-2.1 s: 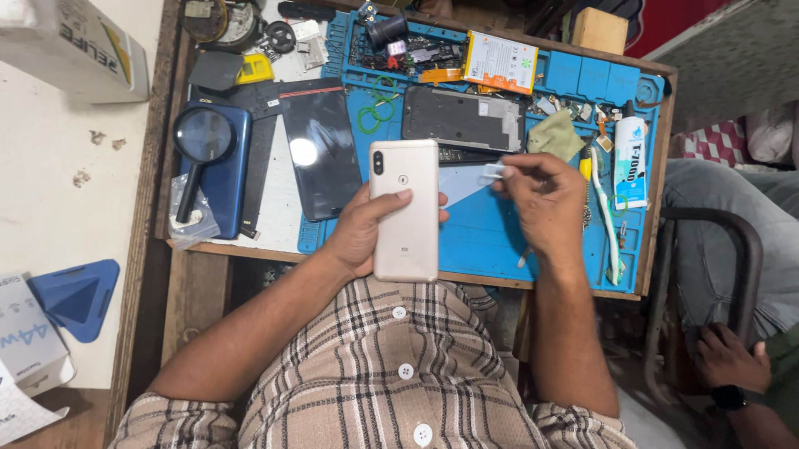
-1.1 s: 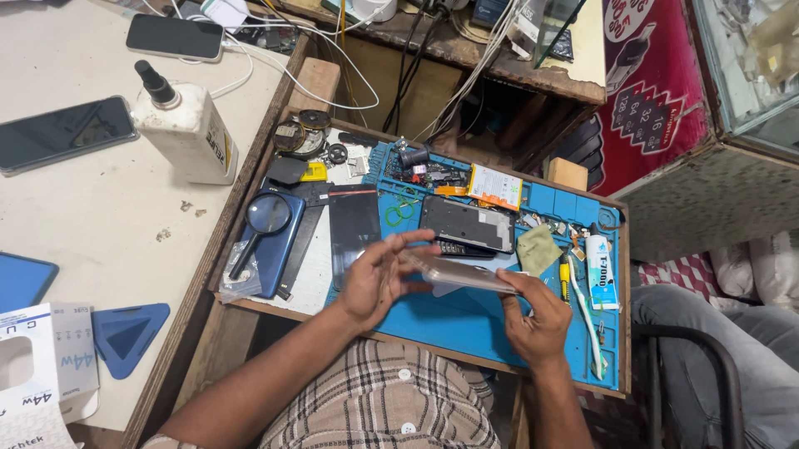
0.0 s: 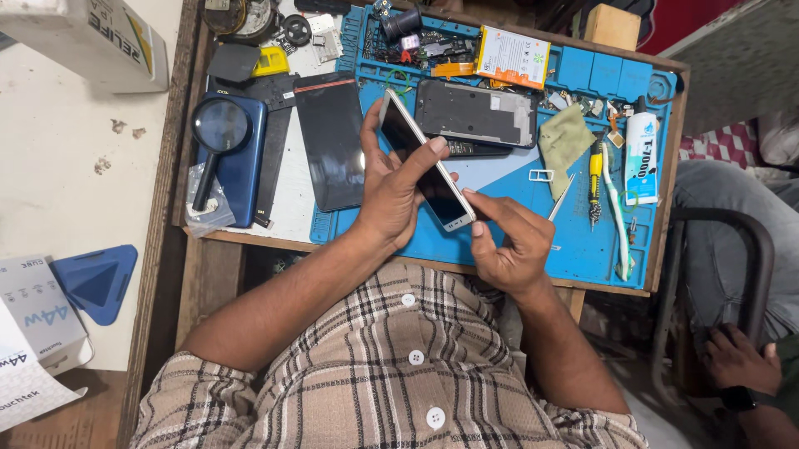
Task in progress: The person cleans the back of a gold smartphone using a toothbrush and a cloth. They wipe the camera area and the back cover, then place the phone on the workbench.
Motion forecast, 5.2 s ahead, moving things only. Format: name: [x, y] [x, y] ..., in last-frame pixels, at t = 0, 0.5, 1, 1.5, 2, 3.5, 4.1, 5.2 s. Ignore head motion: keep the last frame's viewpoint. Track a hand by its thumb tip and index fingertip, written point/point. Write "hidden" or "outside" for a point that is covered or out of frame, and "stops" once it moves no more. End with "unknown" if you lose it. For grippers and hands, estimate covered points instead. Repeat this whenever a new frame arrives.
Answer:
gold smartphone (main body with screen and battery): [424, 160] [417, 158] [416, 162] [425, 167] [436, 181] [478, 198] [486, 193] [497, 206]
left hand: [437, 147]/[387, 99] [445, 159]/[373, 88] [452, 177]/[383, 93] [455, 190]/[396, 94] [447, 207]/[418, 113] [468, 250]/[477, 154] [482, 236]/[482, 128] [484, 240]/[503, 154]
right hand: [477, 217]/[471, 189] [476, 221]/[467, 199] [463, 227]/[459, 204] [465, 223]/[462, 203] [465, 208]/[466, 188] [528, 193]/[532, 176] [544, 203]/[539, 182] [557, 227]/[531, 200]

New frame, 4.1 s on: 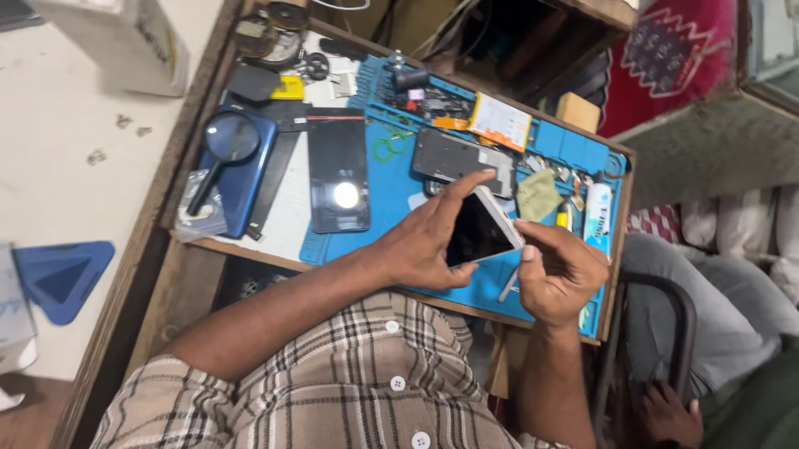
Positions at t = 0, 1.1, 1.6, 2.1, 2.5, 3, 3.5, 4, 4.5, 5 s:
gold smartphone (main body with screen and battery): [481, 228] [489, 241] [493, 243] [496, 243] [503, 255] [509, 261] [525, 212] [444, 210] [440, 208] [438, 211]
left hand: [472, 268]/[484, 171] [472, 273]/[499, 196] [473, 269]/[501, 204] [476, 269]/[499, 206] [480, 279]/[510, 207] [472, 289]/[530, 218] [475, 260]/[411, 152] [469, 239]/[409, 144] [466, 238]/[401, 140] [464, 251]/[401, 139]
right hand: [531, 241]/[527, 223] [541, 264]/[518, 239] [536, 259]/[518, 235] [532, 255]/[513, 221] [536, 254]/[521, 209] [544, 255]/[537, 226] [575, 262]/[583, 228] [484, 271]/[486, 243] [479, 267]/[480, 242] [473, 269]/[479, 250]

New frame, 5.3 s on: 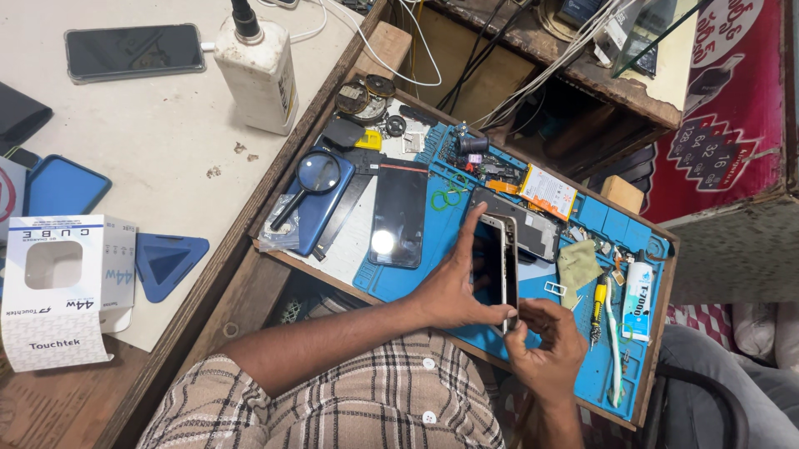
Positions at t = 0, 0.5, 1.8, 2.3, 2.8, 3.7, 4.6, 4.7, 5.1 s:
gold smartphone (main body with screen and battery): [496, 269] [487, 267] [452, 262] [454, 266] [460, 273] [466, 288] [471, 292] [471, 294] [468, 299]
gold phone back cover: [511, 268] [506, 260] [533, 259] [512, 267] [493, 309] [464, 250] stops
left hand: [510, 315]/[478, 202] [498, 301]/[466, 201] [422, 223]/[485, 227] [418, 228]/[483, 222] [425, 235]/[497, 247] [454, 273]/[493, 277] [457, 278]/[496, 282] [457, 277]/[495, 289] [472, 298]/[491, 285]
right hand: [517, 320]/[531, 301] [522, 311]/[522, 294] [532, 312]/[549, 298] [529, 313]/[540, 299] [505, 316]/[515, 296] [496, 284]/[504, 272] [502, 293]/[505, 286] [501, 289]/[507, 283] [505, 287]/[508, 280]

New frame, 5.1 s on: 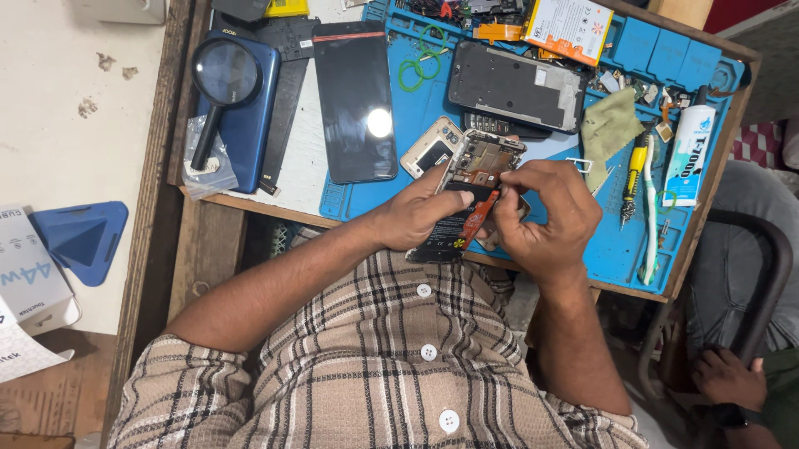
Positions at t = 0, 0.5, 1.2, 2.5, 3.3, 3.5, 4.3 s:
gold smartphone (main body with screen and battery): [464, 197] [466, 200] [464, 197] [468, 196] [476, 209] stops
left hand: [468, 198]/[493, 174] [476, 195]/[501, 162] [430, 145]/[500, 136] [431, 153]/[494, 132] [439, 236]/[507, 142] [434, 236]/[498, 144] [443, 227]/[500, 133]
right hand: [510, 182]/[513, 175] [512, 184]/[519, 174] [506, 182]/[513, 169] [505, 181]/[514, 186] [508, 218]/[516, 218] [505, 219]/[515, 219] [506, 201]/[519, 192]

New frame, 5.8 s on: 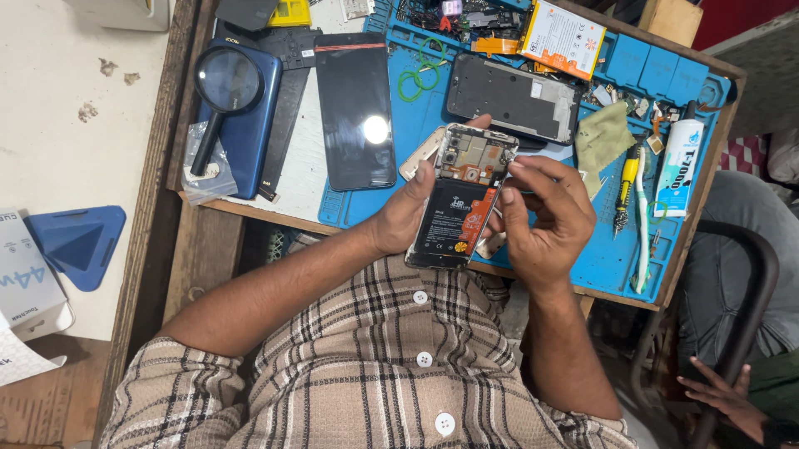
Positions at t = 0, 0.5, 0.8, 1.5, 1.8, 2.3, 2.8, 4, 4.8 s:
gold smartphone (main body with screen and battery): [461, 197] [464, 198] [461, 197] [466, 194] [465, 193] [463, 195] [460, 197] [469, 226] [471, 204]
left hand: [420, 163]/[484, 119] [423, 166]/[485, 121] [411, 153]/[487, 125] [412, 137]/[503, 159] [411, 135]/[505, 160] [412, 133]/[506, 159] [408, 126]/[510, 159] [465, 285]/[516, 190] [470, 247]/[497, 147]
right hand: [508, 187]/[515, 168] [500, 191]/[511, 184] [501, 195]/[514, 184] [509, 188]/[521, 179] [508, 187]/[520, 180] [509, 187]/[520, 174] [508, 187]/[518, 172] [509, 224]/[523, 221] [506, 200]/[519, 181]

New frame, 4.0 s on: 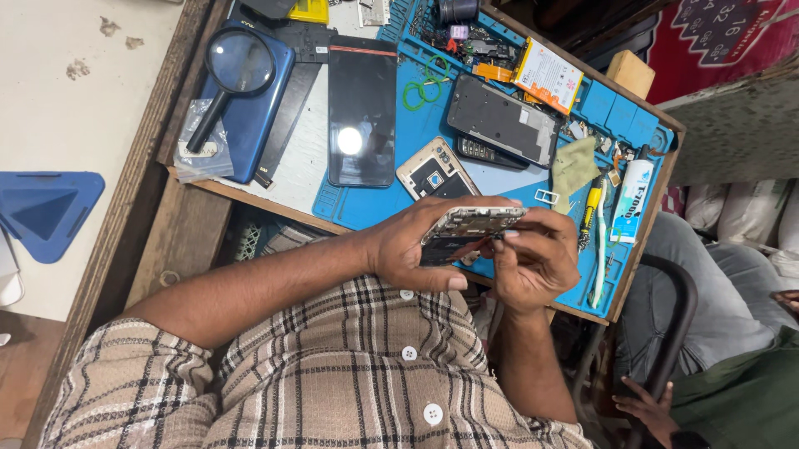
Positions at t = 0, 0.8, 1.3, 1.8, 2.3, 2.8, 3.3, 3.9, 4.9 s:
gold smartphone (main body with screen and battery): [464, 233] [467, 213] [462, 212] [459, 213] [456, 206] [465, 215] [467, 221] [471, 240] [462, 215]
left hand: [462, 285]/[511, 203] [471, 250]/[496, 163] [472, 234]/[490, 156] [462, 202]/[489, 148] [447, 182]/[477, 140] [461, 228]/[488, 149] [459, 258]/[496, 162] [457, 301]/[493, 187] [463, 229]/[483, 141]
right hand: [498, 234]/[511, 233] [496, 213]/[508, 197] [494, 205]/[503, 191] [493, 202]/[505, 185] [488, 199]/[518, 165] [491, 215]/[505, 207] [493, 233]/[502, 227] [494, 239]/[503, 217] [489, 204]/[500, 196]

